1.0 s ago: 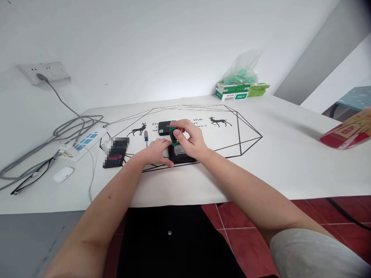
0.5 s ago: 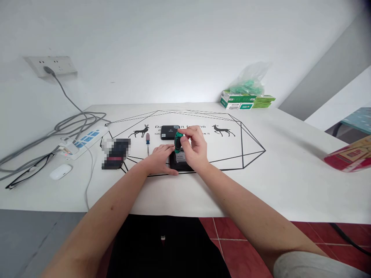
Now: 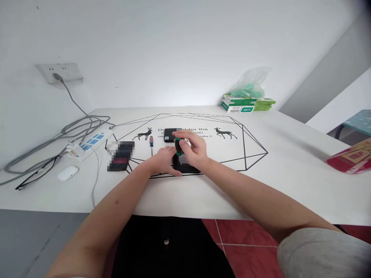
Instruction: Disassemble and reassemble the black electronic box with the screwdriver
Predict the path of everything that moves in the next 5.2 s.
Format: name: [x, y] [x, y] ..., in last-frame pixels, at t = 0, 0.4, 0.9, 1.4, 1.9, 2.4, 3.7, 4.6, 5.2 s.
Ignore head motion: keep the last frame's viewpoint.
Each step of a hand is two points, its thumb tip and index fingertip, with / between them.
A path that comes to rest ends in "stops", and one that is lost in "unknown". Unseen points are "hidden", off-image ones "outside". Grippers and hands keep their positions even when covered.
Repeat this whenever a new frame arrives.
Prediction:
green and black screwdriver: [179, 147] [180, 144] [179, 146] [180, 147] [178, 146] [181, 148] [177, 144] [182, 137] [183, 137]
right hand: [180, 140]/[174, 139] [178, 139]/[176, 135] [177, 140]/[178, 136] [180, 140]/[179, 138] [182, 138]/[178, 137] [174, 144]/[179, 139] [177, 145]/[177, 135] [181, 136]/[181, 127] [185, 131]/[184, 126]

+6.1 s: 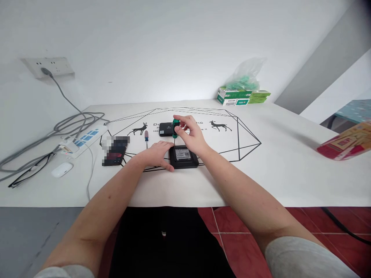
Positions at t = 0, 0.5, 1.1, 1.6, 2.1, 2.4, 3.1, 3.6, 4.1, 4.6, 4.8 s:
right hand: [175, 127]/[172, 118] [174, 127]/[178, 121] [175, 126]/[174, 120] [181, 123]/[174, 121] [176, 126]/[174, 121] [174, 129]/[170, 120] [178, 125]/[172, 120] [176, 125]/[173, 119] [174, 128]/[174, 120] [179, 125]/[174, 120] [177, 125]/[174, 121]

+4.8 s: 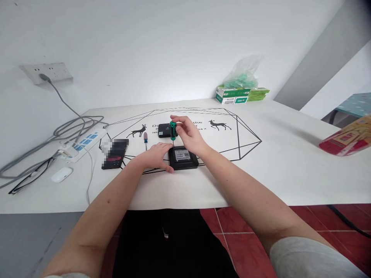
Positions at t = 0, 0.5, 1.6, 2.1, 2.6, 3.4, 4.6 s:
green and black screwdriver: [173, 131] [174, 132] [201, 137] [203, 140] stops
black electronic box: [183, 158] [183, 157] [181, 153] [169, 144] [170, 144] [186, 141] [186, 129]
left hand: [175, 173]/[175, 148] [175, 173]/[176, 148] [174, 167]/[173, 144] [175, 161]/[174, 146] [176, 161]/[172, 154] [173, 158]/[171, 147] [168, 147]/[158, 138]
right hand: [175, 125]/[172, 122] [171, 130]/[173, 123] [177, 143]/[181, 145] [165, 137]/[168, 127] [175, 154]/[166, 138] [189, 153]/[183, 135] [189, 135]/[186, 127]

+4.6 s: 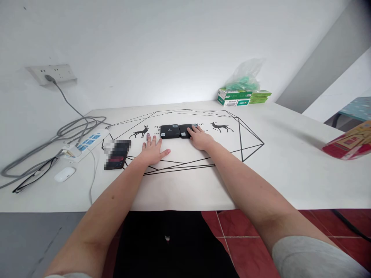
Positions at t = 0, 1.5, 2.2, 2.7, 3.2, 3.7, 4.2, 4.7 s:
green and black screwdriver: [206, 142] [206, 142] [206, 142] [202, 144] [193, 126] [189, 128] stops
black electronic box: [170, 131] [169, 150] [174, 144] [178, 156] stops
left hand: [170, 149]/[160, 139] [164, 137]/[161, 131] [178, 161]/[174, 132] [179, 170]/[182, 146] [185, 169]/[186, 146] [186, 168]/[186, 146] [180, 154]/[181, 145] [179, 152]/[179, 145]
right hand: [191, 137]/[187, 128] [162, 162]/[166, 143] [175, 150]/[172, 129] [195, 138]/[198, 134] [185, 123]/[191, 114] [182, 126]/[187, 116] [192, 123]/[185, 117] [184, 128]/[187, 121]

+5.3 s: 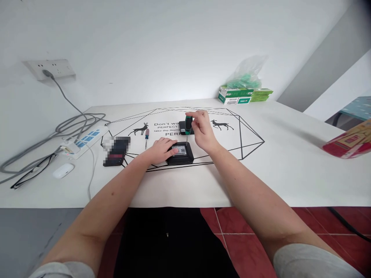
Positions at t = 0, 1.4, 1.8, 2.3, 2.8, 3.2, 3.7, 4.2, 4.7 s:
black electronic box: [180, 153] [180, 153] [180, 153] [180, 153] [179, 154] [178, 153] [178, 153] [178, 154] [189, 157]
left hand: [177, 149]/[178, 143] [177, 149]/[177, 143] [177, 149]/[177, 143] [177, 149]/[178, 143] [175, 148]/[176, 145] [165, 141]/[166, 144] [153, 138]/[154, 141] [170, 167]/[172, 144] [182, 173]/[182, 148]
right hand: [192, 120]/[184, 115] [183, 126]/[191, 117] [191, 122]/[186, 114] [187, 125]/[190, 112] [188, 122]/[196, 110] [189, 122]/[197, 112] [188, 123]/[195, 112] [188, 122]/[194, 111] [182, 127]/[185, 115]

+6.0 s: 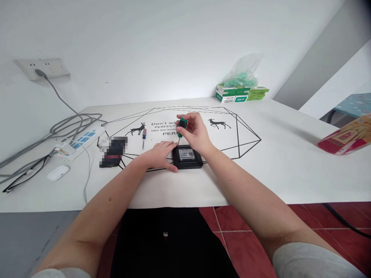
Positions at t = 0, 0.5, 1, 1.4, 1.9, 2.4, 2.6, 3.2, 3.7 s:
green and black screwdriver: [181, 128] [180, 128] [181, 128] [180, 129] [181, 127] [181, 127] [181, 125] [185, 122] [187, 122]
left hand: [181, 173]/[179, 145] [180, 172]/[178, 145] [180, 173]/[179, 145] [180, 173]/[179, 145] [180, 173]/[179, 145] [180, 173]/[180, 145] [180, 173]/[179, 145] [174, 147]/[173, 146] [155, 137]/[156, 140]
right hand: [177, 128]/[182, 120] [186, 122]/[177, 117] [173, 131]/[180, 119] [186, 124]/[178, 119] [176, 128]/[181, 117] [177, 129]/[177, 114] [178, 128]/[181, 112] [182, 122]/[190, 109] [183, 122]/[192, 110]

